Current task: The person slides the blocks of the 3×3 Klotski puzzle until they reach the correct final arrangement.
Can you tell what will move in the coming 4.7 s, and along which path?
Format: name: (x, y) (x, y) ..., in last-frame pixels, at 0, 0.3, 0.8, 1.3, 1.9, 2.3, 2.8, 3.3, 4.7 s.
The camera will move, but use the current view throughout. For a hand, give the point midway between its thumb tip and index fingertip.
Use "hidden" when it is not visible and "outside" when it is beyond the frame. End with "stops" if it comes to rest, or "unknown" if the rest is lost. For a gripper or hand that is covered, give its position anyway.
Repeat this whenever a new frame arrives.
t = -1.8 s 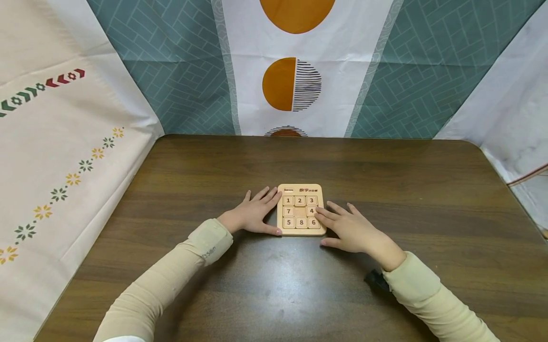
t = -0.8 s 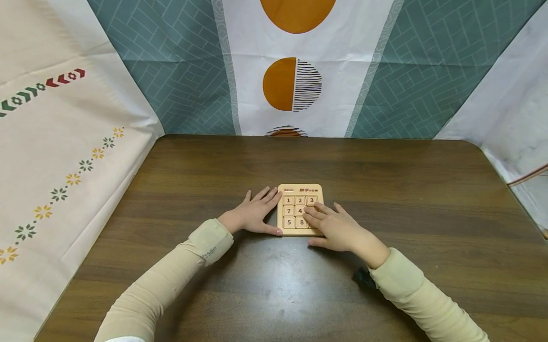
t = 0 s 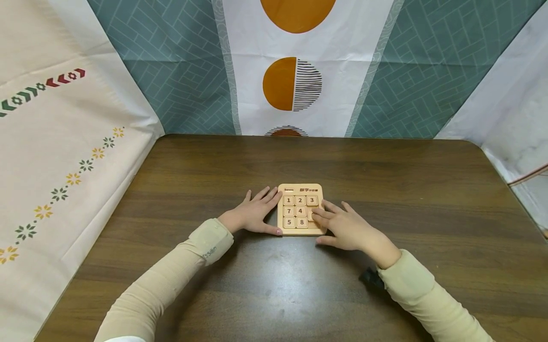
wooden number 4 tile: (301, 211) (301, 211) (301, 211) (301, 211) (301, 213) (301, 215) (302, 222) hidden hidden
wooden number 8 tile: (302, 222) (302, 222) (302, 222) (314, 222) (314, 224) hidden hidden hidden hidden
right hand: (311, 229) (310, 225) (302, 237) (313, 237) unknown

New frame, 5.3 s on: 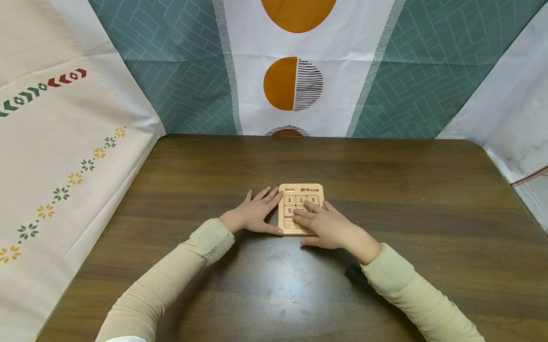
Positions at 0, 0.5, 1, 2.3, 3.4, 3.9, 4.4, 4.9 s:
wooden number 4 tile: hidden (303, 222) (291, 222) stops
wooden number 7 tile: hidden (302, 211) (302, 211) (302, 211) (302, 211) (302, 211) (309, 212) (314, 211)
right hand: (293, 230) (305, 238) (295, 238) (303, 238) (312, 235) (308, 230) (308, 229) (310, 234)

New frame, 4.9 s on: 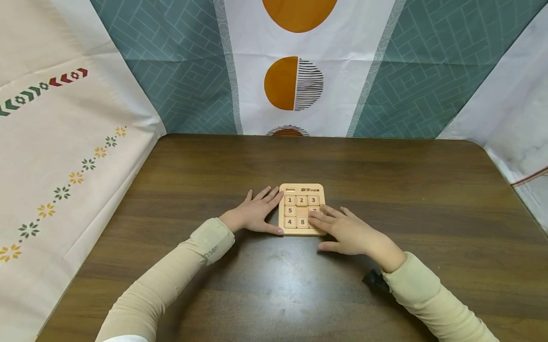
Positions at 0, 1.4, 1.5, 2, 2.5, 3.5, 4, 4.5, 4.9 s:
wooden number 6 tile: hidden (314, 222) (310, 222) (302, 222) stops
wooden number 7 tile: (314, 211) (314, 211) (314, 211) (314, 211) (314, 211) (315, 222) stops
wooden number 3 tile: (313, 199) (313, 199) (313, 199) (313, 199) (313, 199) (313, 200) (314, 203) (314, 210) (314, 210)
right hand: (310, 233) (316, 239) (313, 240) (305, 239) (313, 223) (315, 218) (310, 220) (310, 222) (301, 215)

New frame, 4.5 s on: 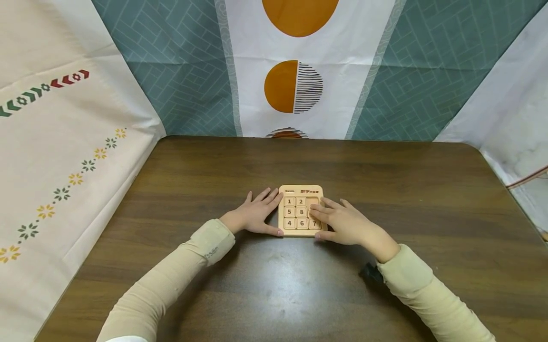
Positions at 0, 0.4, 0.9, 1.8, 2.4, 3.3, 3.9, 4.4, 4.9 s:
wooden number 4 tile: (289, 223) (289, 223) (289, 223) (289, 223) (289, 223) (289, 223) (290, 219) (289, 212) (290, 212)
wooden number 5 tile: (289, 212) (289, 212) (289, 212) (289, 212) (289, 212) (301, 212) stops
wooden number 2 tile: (301, 201) (301, 201) hidden hidden hidden hidden (313, 201) stops

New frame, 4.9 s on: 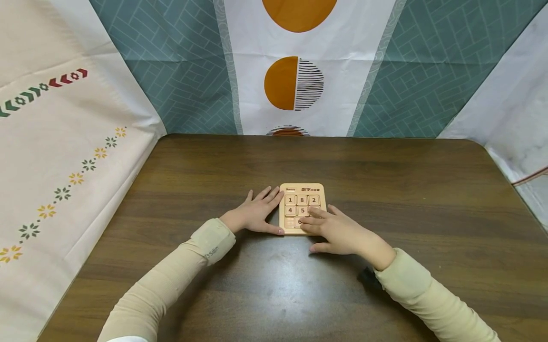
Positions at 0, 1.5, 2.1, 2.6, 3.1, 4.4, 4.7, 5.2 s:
wooden number 8 tile: (302, 199) (302, 199) (302, 200) (303, 210) (308, 211) stops
wooden number 5 tile: (302, 211) (302, 216) (303, 222) stops
wooden number 2 tile: (314, 200) (314, 200) hidden hidden (314, 200) (302, 200) stops
right hand: (301, 239) (304, 236) (302, 219) (301, 224) (307, 220) (308, 220) (313, 227) (312, 219)

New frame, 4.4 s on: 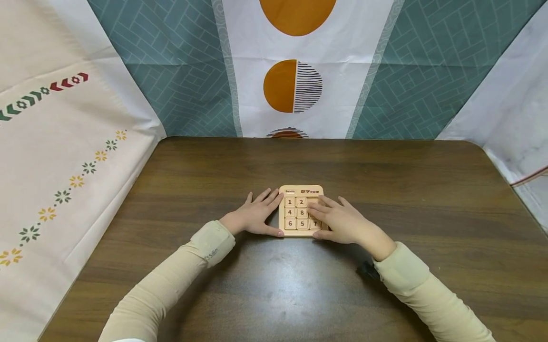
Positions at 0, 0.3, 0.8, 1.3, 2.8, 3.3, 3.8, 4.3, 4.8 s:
wooden number 8 tile: (302, 213) (302, 213) (302, 213) (302, 213) (302, 213) (302, 213) (302, 213) (302, 213) (314, 214)
wooden number 7 tile: (315, 224) (315, 224) (315, 224) (315, 224) (315, 224) (315, 224) (314, 223) (303, 223) (303, 224)
wooden number 5 tile: (302, 224) (302, 224) (302, 224) (302, 224) hidden (302, 213) stops
wooden number 3 tile: (314, 213) (314, 213) (314, 206) (314, 201) stops

